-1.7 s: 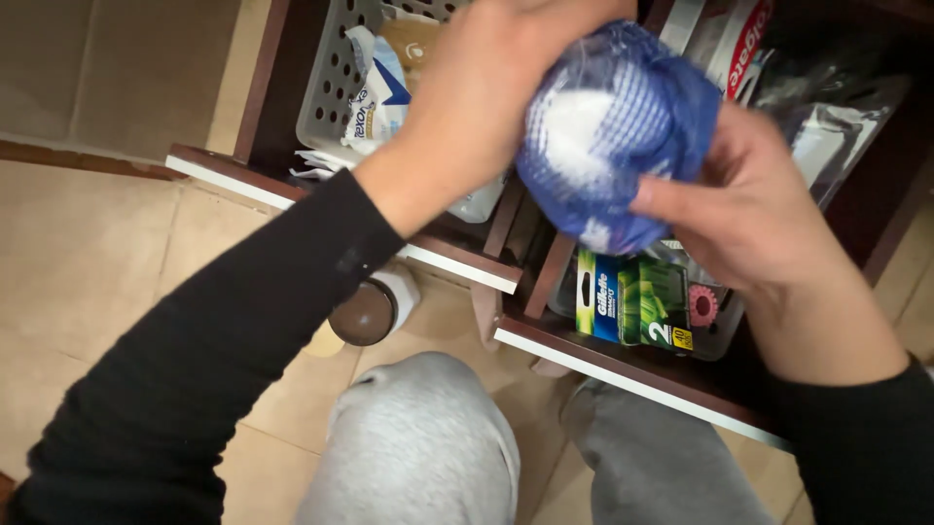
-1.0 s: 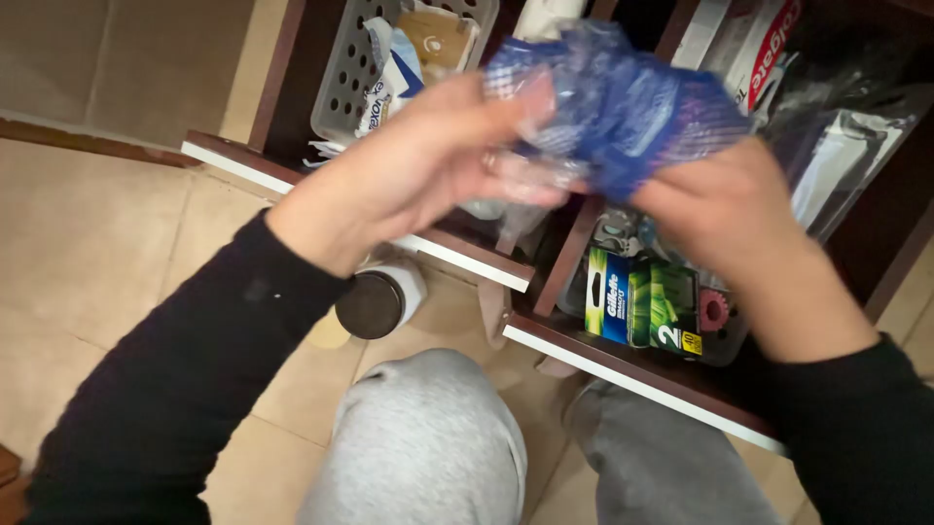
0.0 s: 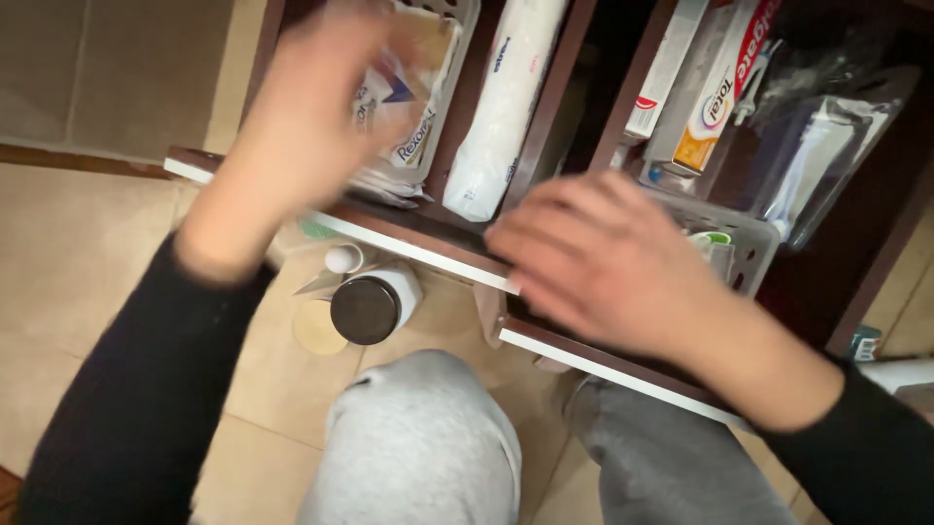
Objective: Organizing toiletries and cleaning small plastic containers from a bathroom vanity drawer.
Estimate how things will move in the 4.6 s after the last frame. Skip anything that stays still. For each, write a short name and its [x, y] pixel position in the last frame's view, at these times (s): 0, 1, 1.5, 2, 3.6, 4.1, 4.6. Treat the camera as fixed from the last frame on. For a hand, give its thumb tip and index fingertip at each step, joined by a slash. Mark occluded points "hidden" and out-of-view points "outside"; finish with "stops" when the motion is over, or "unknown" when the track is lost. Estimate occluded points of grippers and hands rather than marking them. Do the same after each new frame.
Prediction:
dark wooden drawer with soap and cotton pads: [423, 157] [484, 65] hidden hidden [446, 63] stops
dark wooden drawer with toothpaste and razors: [722, 211] [677, 245] [735, 198] [733, 160] [687, 175] stops
pale pink towel: [487, 318] [487, 318] [487, 318] [487, 318] outside hidden outside
left hand: [402, 126]/[406, 61] [416, 34]/[438, 14] unknown
right hand: [523, 282]/[498, 232] [520, 351]/[518, 310] [584, 239]/[590, 220] [622, 137]/[627, 93] outside outside outside

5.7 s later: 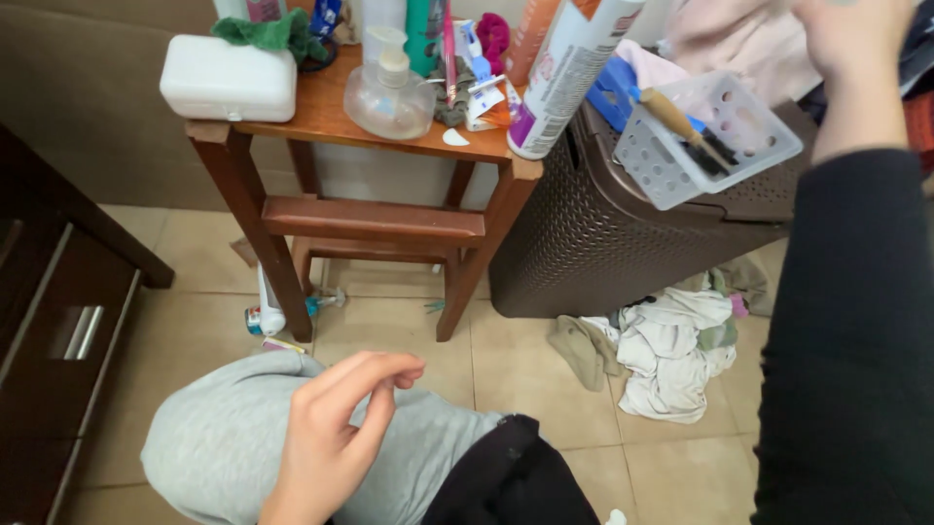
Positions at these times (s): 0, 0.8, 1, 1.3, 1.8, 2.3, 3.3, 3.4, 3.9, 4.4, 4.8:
white perforated basket with hairbrushes: [706, 139] [520, 326] [278, 433] outside outside [216, 463] outside outside outside outside outside
left hand: [387, 384]/[409, 366] [365, 455]/[330, 377] outside/[190, 435] outside outside outside outside outside outside outside outside

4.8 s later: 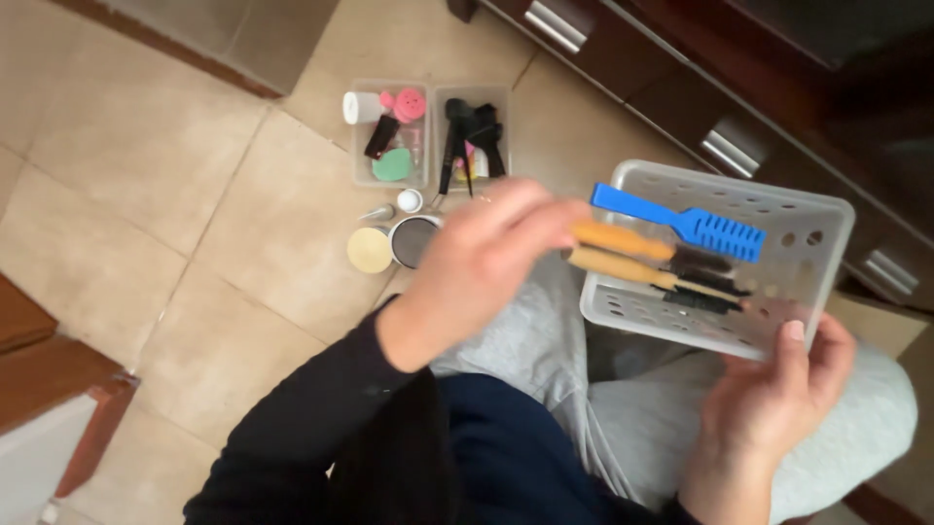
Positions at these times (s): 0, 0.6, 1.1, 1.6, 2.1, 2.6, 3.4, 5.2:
white perforated basket with hairbrushes: [718, 262] [759, 284] [750, 275] [737, 273] [741, 275] [736, 280] [738, 282] [834, 343]
orange-handled round brush: [642, 246] [670, 240] stops
left hand: [560, 241]/[577, 208] [479, 199]/[472, 202] [443, 161]/[451, 167] [456, 189]/[456, 199] [472, 173]/[454, 158] [496, 161]/[466, 156] [473, 147]/[466, 136] unknown
right hand: [792, 331]/[810, 319] [826, 365]/[850, 340] [817, 352]/[840, 332] [805, 343]/[820, 329] [799, 350]/[822, 334] [802, 344]/[827, 330] [800, 349]/[827, 335] [875, 510]/[850, 435]

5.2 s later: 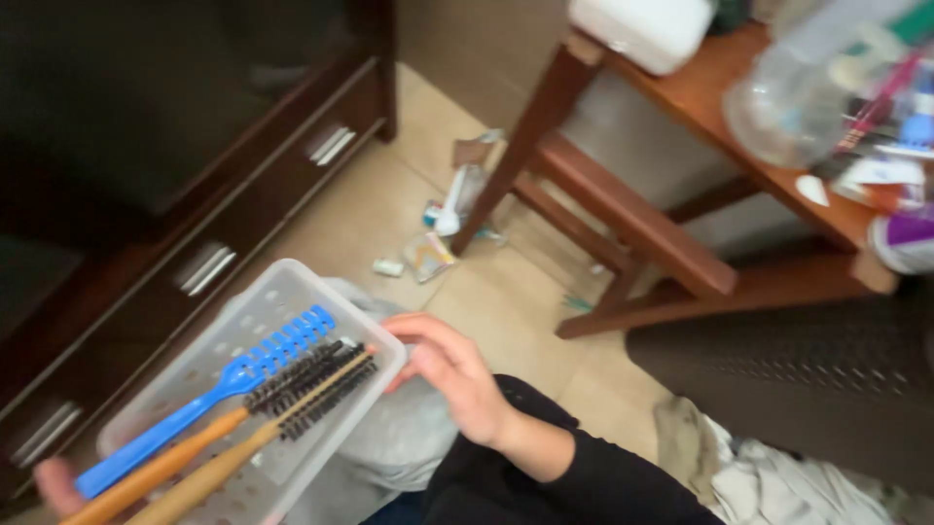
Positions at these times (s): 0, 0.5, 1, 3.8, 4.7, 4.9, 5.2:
white perforated basket with hairbrushes: [255, 401] [262, 375] hidden outside outside outside outside
silver paddle hairbrush: hidden hidden hidden [123, 201] [8, 475] stops
wood-framed frosted glass cabinet door: [175, 80] [175, 80] [175, 80] [175, 80] [207, 11] [213, 12] [287, 45]
right hand: [422, 349]/[384, 330] [387, 260]/[377, 277] outside [246, 271]/[120, 297] outside/[27, 149] outside/[44, 149] [237, 217]/[266, 222]

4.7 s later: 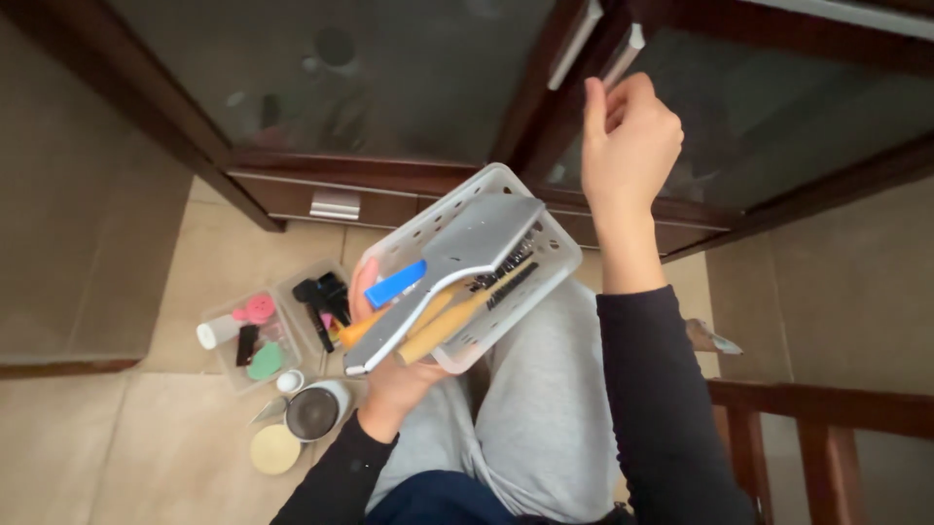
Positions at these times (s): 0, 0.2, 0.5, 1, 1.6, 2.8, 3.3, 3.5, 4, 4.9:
white perforated basket with hairbrushes: [470, 270] [456, 268] [480, 265] [589, 235] [589, 115] [547, 14] stops
wood-framed frosted glass cabinet door: [759, 124] [755, 125] [772, 180] [831, 238] [823, 270] stops
left hand: [480, 346]/[375, 264] [470, 338]/[364, 264] [489, 334]/[385, 262] [569, 314]/[487, 224] [589, 182]/[542, 124] [530, 167]/[527, 143] [339, 381]/[338, 379] [286, 364]/[275, 352] [325, 325]/[309, 329] [333, 316]/[305, 321]
right hand: [581, 83]/[603, 113] [589, 93]/[607, 118] [649, 246]/[657, 264] [918, 406]/outside [853, 281]/outside [532, 164]/[528, 153] [446, 228]/[436, 229] [446, 233]/[439, 236] [447, 247]/[438, 249] [454, 249]/[452, 256]

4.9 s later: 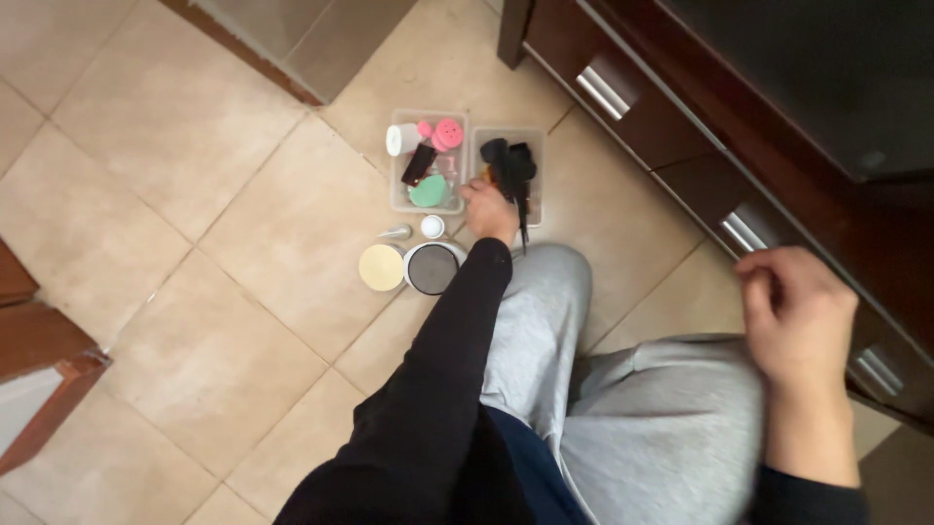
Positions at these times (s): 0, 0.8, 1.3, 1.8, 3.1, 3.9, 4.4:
white basket with black tint brushes: [508, 175] [537, 154] [842, 315] outside hidden hidden hidden
left hand: [504, 201]/[479, 186] [509, 197]/[497, 195] [747, 330]/[714, 325] [788, 364]/[779, 365] [590, 287]/[598, 290] [373, 181]/[360, 181] [380, 178]/[373, 180]
right hand: [758, 269]/[745, 273] [768, 275]/[755, 276] [785, 434]/[864, 438] [927, 360]/outside outside [862, 294]/[880, 284] [837, 321]/[829, 317]

